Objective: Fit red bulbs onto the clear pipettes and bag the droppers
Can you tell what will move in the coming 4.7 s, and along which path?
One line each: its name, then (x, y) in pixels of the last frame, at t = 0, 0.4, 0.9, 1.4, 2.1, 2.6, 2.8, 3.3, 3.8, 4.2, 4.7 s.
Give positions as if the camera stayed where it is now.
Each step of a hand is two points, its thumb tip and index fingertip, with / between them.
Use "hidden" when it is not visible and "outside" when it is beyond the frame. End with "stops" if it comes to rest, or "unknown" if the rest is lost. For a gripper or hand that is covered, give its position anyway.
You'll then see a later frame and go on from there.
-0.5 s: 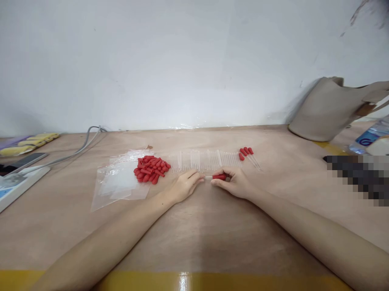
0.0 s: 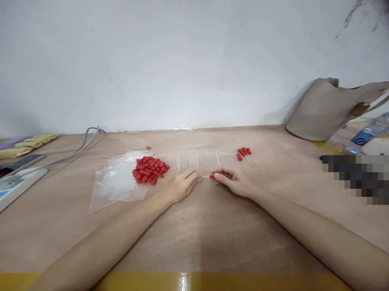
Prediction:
red rubber bulb: (213, 176) (216, 176) (215, 177) (220, 178) (216, 172) (245, 139) (249, 145) (250, 148) (249, 150) stops
clear pipette: (204, 176) (204, 177) (203, 178) (206, 179) (204, 175) (253, 147) hidden hidden hidden hidden hidden
red rubber bulb: (239, 157) (239, 157) (239, 157) (239, 157) (239, 157) (239, 157) (239, 157) (239, 157) (238, 156) (207, 160) (194, 170)
left hand: (200, 181)/(201, 180) (201, 180)/(203, 178) (202, 181)/(204, 179) (204, 182)/(206, 180) (203, 180)/(206, 177) (206, 180)/(207, 178) (207, 181)/(207, 181) (206, 181)/(206, 183) (206, 181)/(205, 182) (201, 169)/(204, 168) (200, 172)/(195, 173)
right hand: (215, 176)/(210, 176) (213, 180)/(210, 179) (210, 181)/(208, 180) (208, 181)/(210, 182) (212, 178)/(213, 175) (240, 146)/(241, 142) (245, 149)/(249, 149) (243, 150)/(247, 152) (240, 159)/(241, 160) (211, 162)/(213, 165) (215, 158)/(221, 159)

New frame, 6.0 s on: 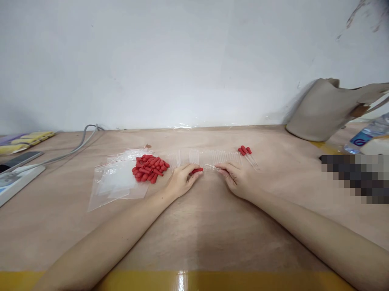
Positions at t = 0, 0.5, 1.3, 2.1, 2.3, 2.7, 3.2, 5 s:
red rubber bulb: (198, 171) (199, 171) (201, 177) (200, 174) (200, 176) (200, 179) (203, 175) (247, 156)
clear pipette: (212, 167) (211, 171) (212, 177) (212, 174) (212, 176) (211, 179) (214, 174) hidden
left hand: (201, 173)/(202, 170) (201, 174)/(203, 170) (204, 180)/(207, 179) (204, 177)/(206, 176) (205, 178)/(206, 178) (205, 181)/(208, 179) (205, 179)/(206, 172) (203, 180)/(205, 180)
right hand: (223, 171)/(214, 169) (217, 175)/(210, 173) (217, 178)/(213, 179) (218, 176)/(214, 178) (218, 177)/(214, 179) (214, 179)/(213, 184) (218, 174)/(216, 176) (244, 161)/(244, 163)

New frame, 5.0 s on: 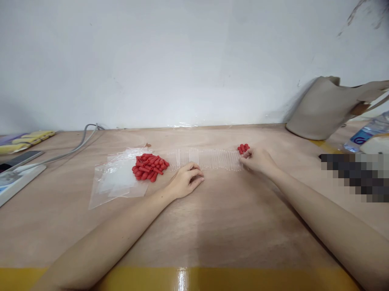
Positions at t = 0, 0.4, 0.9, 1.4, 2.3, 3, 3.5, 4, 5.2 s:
red rubber bulb: hidden hidden hidden hidden (198, 166) (200, 171) (203, 179) (200, 175) (200, 179)
clear pipette: hidden hidden (236, 158) (229, 150) (213, 168) (211, 170) (212, 177) (212, 174) (211, 180)
left hand: (203, 179)/(204, 178) (203, 179)/(205, 179) (171, 155)/(167, 155) (158, 156)/(155, 157) (200, 171)/(201, 167) (202, 172)/(204, 171) (205, 180)/(208, 181) (205, 178)/(206, 175) (206, 183)/(208, 180)
right hand: (243, 160)/(244, 162) (241, 161)/(239, 164) (237, 160)/(238, 164) (232, 156)/(234, 159) (225, 171)/(215, 169) (219, 174)/(212, 172) (219, 175)/(211, 176) (219, 175)/(215, 174) (214, 179)/(215, 185)

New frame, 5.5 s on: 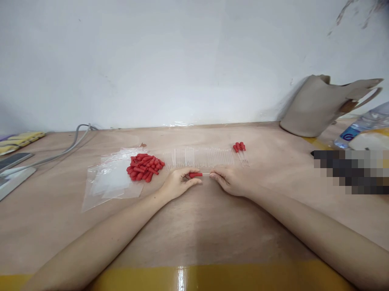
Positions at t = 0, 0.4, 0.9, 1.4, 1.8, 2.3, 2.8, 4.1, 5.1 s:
red rubber bulb: (195, 175) (196, 175) (200, 171) (220, 156) (232, 147) stops
red rubber bulb: hidden hidden hidden hidden hidden hidden hidden (190, 164) (193, 172)
clear pipette: hidden hidden hidden hidden hidden hidden (223, 154) (210, 165) (205, 172)
left hand: (201, 180)/(201, 173) (200, 179)/(202, 176) (199, 177)/(199, 168) (200, 177)/(201, 171) (200, 178)/(201, 173) (200, 177)/(201, 174) (192, 170)/(190, 171) (190, 167)/(193, 161) (197, 173)/(199, 174)

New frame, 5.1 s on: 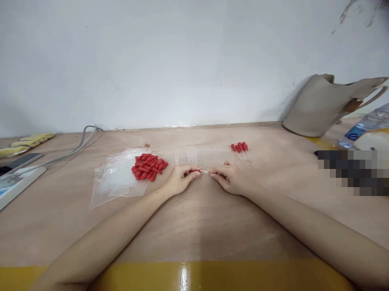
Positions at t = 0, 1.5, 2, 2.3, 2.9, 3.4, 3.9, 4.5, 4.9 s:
red rubber bulb: (196, 171) (195, 172) (195, 170) (195, 172) (195, 172) (221, 142) (243, 147) stops
clear pipette: (207, 171) (207, 171) (207, 170) (207, 172) (206, 173) (232, 148) hidden hidden hidden
left hand: (200, 173)/(202, 173) (202, 175)/(202, 174) (202, 174)/(201, 171) (202, 175)/(202, 172) (202, 176)/(203, 173) (197, 174)/(196, 160) (197, 174)/(196, 164) (193, 168)/(192, 162) (162, 158)/(156, 157)
right hand: (212, 174)/(208, 175) (212, 172)/(211, 175) (213, 171)/(210, 171) (212, 172)/(210, 175) (209, 171)/(213, 180) (232, 150)/(233, 156) (240, 152)/(244, 156) (233, 158)/(235, 164) (233, 158)/(235, 162)

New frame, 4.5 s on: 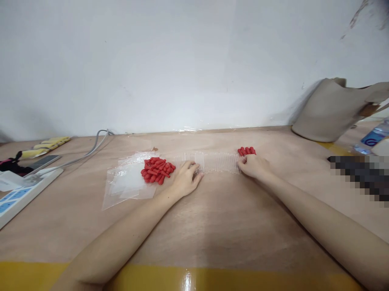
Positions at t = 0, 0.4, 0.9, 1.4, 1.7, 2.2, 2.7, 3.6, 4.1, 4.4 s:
red rubber bulb: hidden hidden hidden (208, 180) (205, 172) (206, 172) (208, 178) (204, 175) (205, 177) (206, 179)
clear pipette: hidden hidden (234, 157) (221, 168) (218, 173) (217, 173) (217, 178) (216, 176) (216, 178) (217, 180)
left hand: (200, 172)/(199, 166) (170, 161)/(164, 160) (177, 160)/(172, 163) (211, 182)/(212, 180) (207, 173)/(208, 173) (208, 174)/(208, 174) (210, 179)/(211, 181) (209, 178)/(209, 178) (210, 181)/(211, 179) (211, 182)/(212, 180)
right hand: (241, 163)/(243, 168) (240, 162)/(242, 166) (236, 161)/(235, 160) (228, 171)/(224, 172) (226, 175)/(222, 176) (224, 176)/(222, 179) (222, 179)/(220, 184) (223, 176)/(220, 179) (220, 178)/(224, 188) (219, 178)/(225, 189)

